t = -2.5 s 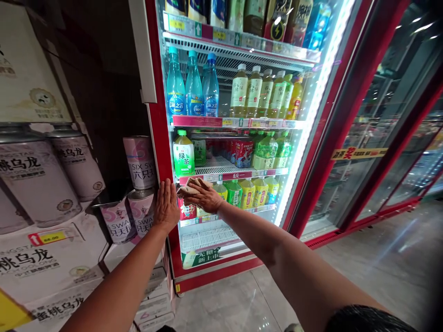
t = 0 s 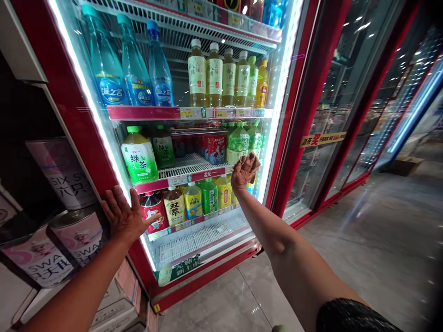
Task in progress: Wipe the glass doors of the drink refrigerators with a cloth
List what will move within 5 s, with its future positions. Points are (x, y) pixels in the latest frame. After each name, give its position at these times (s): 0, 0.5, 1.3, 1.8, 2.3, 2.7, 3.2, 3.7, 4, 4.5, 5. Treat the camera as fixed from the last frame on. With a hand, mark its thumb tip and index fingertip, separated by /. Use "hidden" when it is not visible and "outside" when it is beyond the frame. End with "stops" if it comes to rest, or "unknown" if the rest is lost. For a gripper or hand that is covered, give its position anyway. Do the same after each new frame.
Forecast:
brown cleaning cloth: (248, 167) (260, 161) (279, 155) (276, 150) (267, 151) (261, 155) (258, 157) (253, 156) (223, 161) (209, 168) (197, 171)
left hand: (160, 213)/(131, 188) (161, 214)/(131, 188) (162, 215)/(133, 187) (164, 215)/(132, 188) (166, 194)/(151, 172) stops
right hand: (238, 165)/(245, 156) (251, 161)/(255, 151) (272, 153)/(280, 146) (268, 151)/(278, 143) (261, 151)/(269, 141) (254, 156)/(260, 145) (252, 157)/(257, 145) (242, 159)/(247, 146) (217, 169)/(218, 155) (201, 175)/(200, 163) (186, 181)/(183, 169)

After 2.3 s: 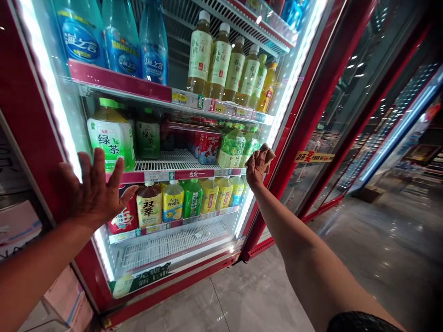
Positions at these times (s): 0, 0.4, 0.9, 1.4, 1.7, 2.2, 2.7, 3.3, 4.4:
brown cleaning cloth: (262, 159) (255, 162) (251, 163) (246, 161) (214, 162) (196, 166) (181, 168) (161, 150) (75, 160)
left hand: (137, 190)/(119, 160) (140, 186)/(124, 159) (139, 187)/(125, 160) (139, 186)/(121, 161) (139, 186)/(120, 161) (137, 186)/(119, 161) (138, 188)/(118, 161) (136, 196)/(122, 162) (64, 224)/(68, 191)
right hand: (256, 157)/(265, 148) (248, 162)/(255, 151) (245, 162)/(252, 151) (234, 163)/(242, 150) (205, 169)/(209, 153) (185, 174)/(187, 159) (166, 177)/(164, 163) (141, 169)/(138, 153) (66, 179)/(41, 168)

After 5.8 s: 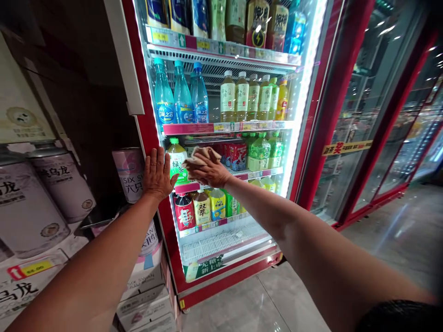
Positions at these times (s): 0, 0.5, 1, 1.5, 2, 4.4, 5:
brown cleaning cloth: (202, 160) (216, 160) (248, 154) (268, 155) (273, 155) hidden (304, 144)
left hand: (179, 174)/(168, 153) (180, 175)/(168, 153) (180, 175)/(169, 153) (186, 172)/(181, 153) (218, 173)/(223, 155) (233, 174)/(237, 158) (233, 174)/(238, 158)
right hand: (198, 176)/(188, 170) (211, 175)/(203, 169) (235, 164)/(234, 153) (254, 158)/(260, 146) (259, 157)/(265, 145) unknown

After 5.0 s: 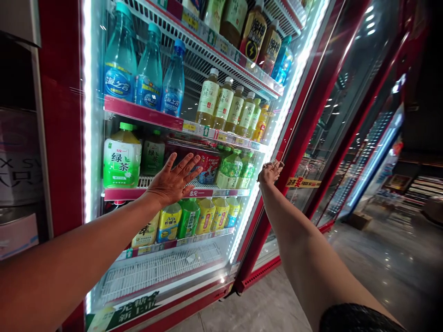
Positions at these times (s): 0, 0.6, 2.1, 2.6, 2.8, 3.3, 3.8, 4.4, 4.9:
brown cleaning cloth: (272, 171) (259, 163) (214, 158) (203, 162) (210, 155) (179, 161) (159, 164) (122, 156) (103, 142)
right hand: (270, 162)/(277, 158) (254, 161)/(259, 153) (205, 161)/(206, 147) (184, 172)/(182, 153) (193, 162)/(196, 145) (165, 168)/(159, 154) (145, 176)/(134, 161) (106, 172)/(82, 158) (84, 158)/(60, 139)

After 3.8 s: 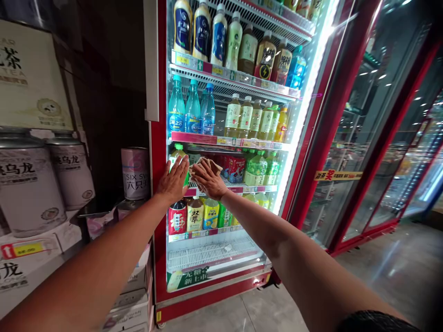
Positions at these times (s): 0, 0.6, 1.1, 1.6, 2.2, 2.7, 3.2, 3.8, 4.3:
brown cleaning cloth: (206, 171) (186, 168) (177, 160) (166, 167) (215, 152) (230, 144) (228, 152) (220, 134) (191, 131)
left hand: (187, 185)/(190, 163) (171, 183)/(167, 155) (163, 195)/(166, 176) (155, 205)/(158, 190) (188, 178)/(183, 156) unknown
right hand: (198, 179)/(191, 170) (179, 179)/(168, 171) (169, 171)/(159, 162) (160, 180)/(148, 173) (202, 161)/(201, 146) (237, 157)/(227, 151) (226, 156)/(216, 150) (220, 145)/(209, 136) (186, 139)/(173, 131)

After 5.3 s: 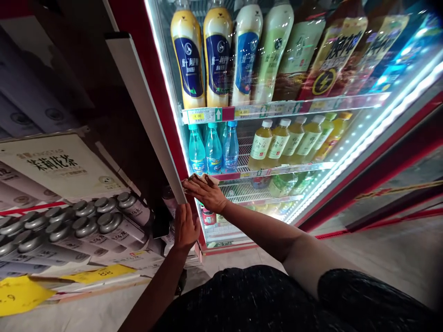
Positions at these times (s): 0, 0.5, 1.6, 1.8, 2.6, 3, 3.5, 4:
brown cleaning cloth: (200, 185) (204, 182) (144, 116) (174, 192) (219, 187) (228, 186) (246, 186) (266, 185)
left hand: (197, 218)/(188, 202) (183, 212)/(169, 198) (179, 205)/(175, 193) (182, 210)/(174, 196) (209, 202)/(199, 186) (214, 197)/(196, 185) (222, 193)/(199, 182) (229, 189)/(201, 182)
right hand: (196, 195)/(183, 191) (197, 198)/(185, 194) (141, 140)/(120, 127) (177, 200)/(168, 194) (218, 197)/(211, 193) (229, 196)/(221, 192) (243, 197)/(235, 193) (264, 194)/(255, 191)

